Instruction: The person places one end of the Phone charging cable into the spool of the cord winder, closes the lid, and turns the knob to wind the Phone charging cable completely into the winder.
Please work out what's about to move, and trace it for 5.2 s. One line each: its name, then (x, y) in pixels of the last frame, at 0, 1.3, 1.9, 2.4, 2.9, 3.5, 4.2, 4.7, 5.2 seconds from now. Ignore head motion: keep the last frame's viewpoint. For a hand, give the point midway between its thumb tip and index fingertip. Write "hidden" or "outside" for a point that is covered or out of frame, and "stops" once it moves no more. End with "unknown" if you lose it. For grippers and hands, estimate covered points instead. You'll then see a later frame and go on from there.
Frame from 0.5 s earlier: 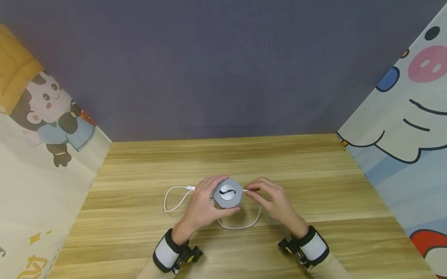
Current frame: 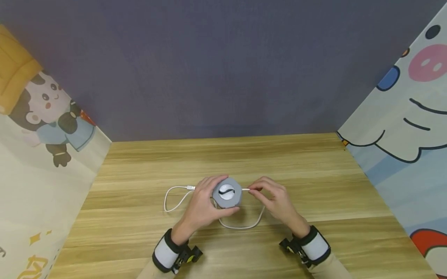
white phone charging cable: (242, 228) (245, 227) (248, 227) (251, 225) (252, 225) (253, 224) (251, 232) (242, 218) (243, 218)
right hand: (252, 193) (259, 191) (262, 190) (266, 190) (267, 189) (268, 186) (265, 190) (253, 191) (252, 192)

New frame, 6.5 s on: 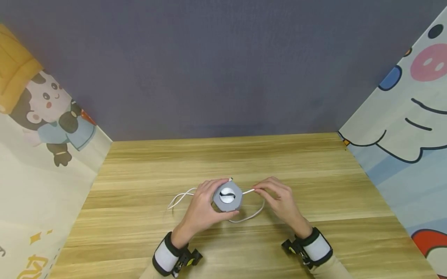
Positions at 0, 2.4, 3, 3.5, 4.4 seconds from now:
gray hexagonal cord winder: (228, 196) (230, 187) (222, 183) (204, 178) (178, 171)
white phone charging cable: (246, 219) (257, 185) (257, 178) (245, 167) (227, 168)
left hand: (235, 198) (237, 188) (226, 181) (208, 176) (179, 170)
right hand: (256, 191) (223, 204) (235, 217) (252, 215) (277, 210)

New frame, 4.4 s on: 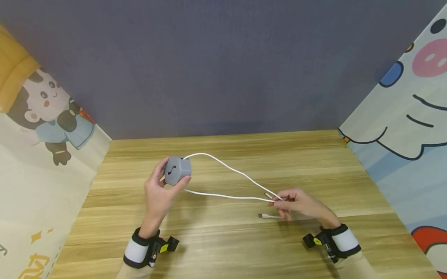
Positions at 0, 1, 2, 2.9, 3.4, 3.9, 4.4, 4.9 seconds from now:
gray hexagonal cord winder: (177, 170) (161, 171) (153, 171) (151, 172) (152, 171) (164, 165) (194, 172) (224, 192)
white phone charging cable: (227, 166) (221, 168) (221, 166) (219, 170) (219, 169) (224, 157) (233, 163) (236, 163)
left hand: (178, 168) (161, 169) (153, 169) (151, 169) (151, 169) (165, 163) (196, 171) (229, 191)
right hand: (277, 208) (287, 204) (298, 202) (300, 196) (301, 195) (291, 186) (274, 172) (257, 165)

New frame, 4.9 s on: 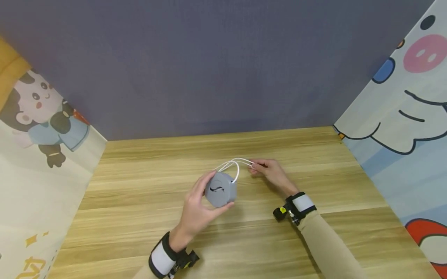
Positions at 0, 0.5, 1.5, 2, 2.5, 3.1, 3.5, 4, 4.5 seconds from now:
gray hexagonal cord winder: (221, 190) (240, 207) (247, 206) (241, 201) (240, 201) (241, 201) (242, 201) (245, 202) (241, 194)
white phone charging cable: (233, 162) (221, 184) (221, 187) (221, 186) (224, 182) (225, 180) (225, 180) (225, 180) (227, 167)
left hand: (225, 189) (246, 208) (251, 207) (245, 203) (244, 203) (244, 202) (246, 203) (249, 204) (248, 194)
right hand: (253, 163) (244, 159) (240, 162) (240, 166) (240, 169) (244, 167) (250, 169) (254, 173) (258, 195)

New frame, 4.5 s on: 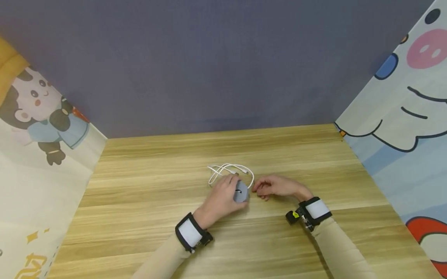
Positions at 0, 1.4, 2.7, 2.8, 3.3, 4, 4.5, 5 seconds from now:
gray hexagonal cord winder: (240, 191) (237, 182) (236, 185) (236, 185) (234, 187) (236, 187) stops
white phone charging cable: (226, 165) (221, 154) (217, 172) (217, 172) (216, 173) (219, 173) (219, 169) (218, 168)
left hand: (247, 192) (242, 180) (234, 189) (233, 189) (228, 190) (229, 178) (244, 183) (241, 177)
right hand: (257, 193) (240, 187) stops

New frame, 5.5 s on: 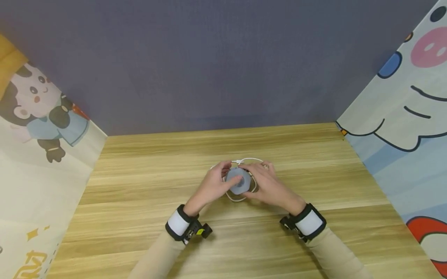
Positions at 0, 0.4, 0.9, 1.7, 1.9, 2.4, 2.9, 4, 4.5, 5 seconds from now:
gray hexagonal cord winder: (238, 181) (238, 179) (239, 176) (237, 176) (237, 176) (236, 175) (236, 170) (235, 166) stops
white phone charging cable: (236, 201) (246, 203) (236, 207) (235, 207) (235, 207) (235, 206) (236, 204) (235, 201) stops
right hand: (242, 183) (243, 180) (245, 178) (242, 176) (241, 177) (241, 177) (240, 172) (241, 168) stops

